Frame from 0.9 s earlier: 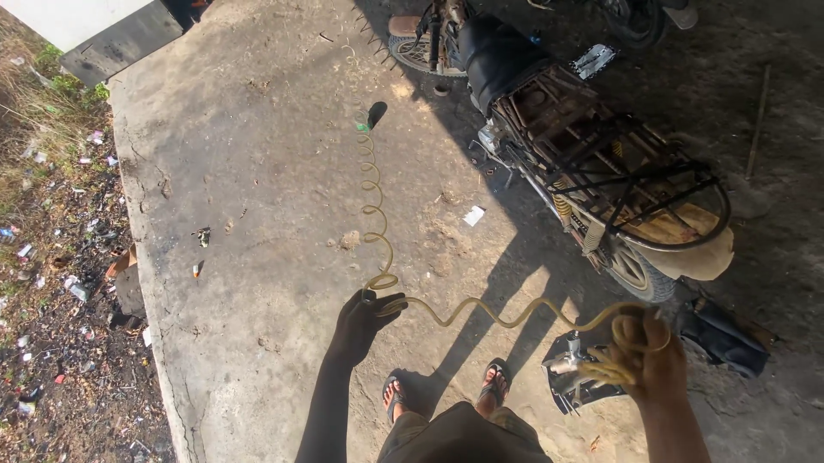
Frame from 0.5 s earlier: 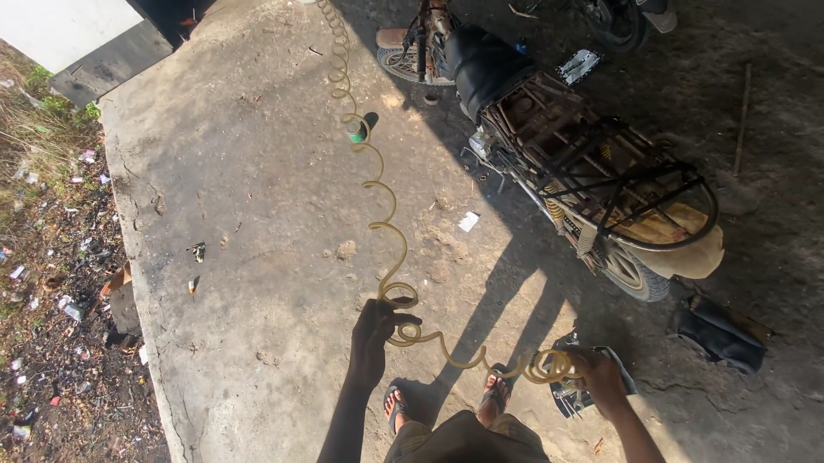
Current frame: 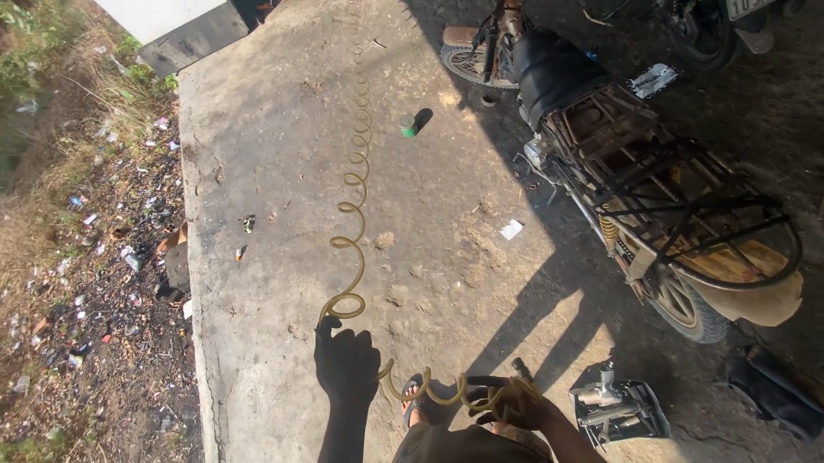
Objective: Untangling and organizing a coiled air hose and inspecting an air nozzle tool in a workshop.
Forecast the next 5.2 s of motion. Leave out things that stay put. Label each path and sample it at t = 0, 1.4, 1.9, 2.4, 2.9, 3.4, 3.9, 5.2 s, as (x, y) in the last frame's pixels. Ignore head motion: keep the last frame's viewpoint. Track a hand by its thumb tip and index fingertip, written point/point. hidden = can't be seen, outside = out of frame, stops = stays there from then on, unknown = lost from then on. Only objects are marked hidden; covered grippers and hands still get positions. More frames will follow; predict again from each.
yellow coiled air hose: (345, 301) (442, 268) (445, 227) (430, 256) (424, 271) (437, 265) (450, 269) (478, 295)
left hand: (371, 342)/(363, 323) (435, 395)/(417, 398) (414, 349)/(393, 332) (429, 376)/(428, 324) (398, 376)/(412, 343) (415, 405)/(422, 419) (358, 335)/(364, 326) (416, 309)/(423, 307)
right hand: (497, 399)/(478, 393) (442, 274)/(444, 286) (446, 250)/(444, 249) (434, 285)/(436, 272) (426, 335)/(423, 332) (425, 330)/(432, 325) (440, 331)/(437, 323) (513, 395)/(479, 384)

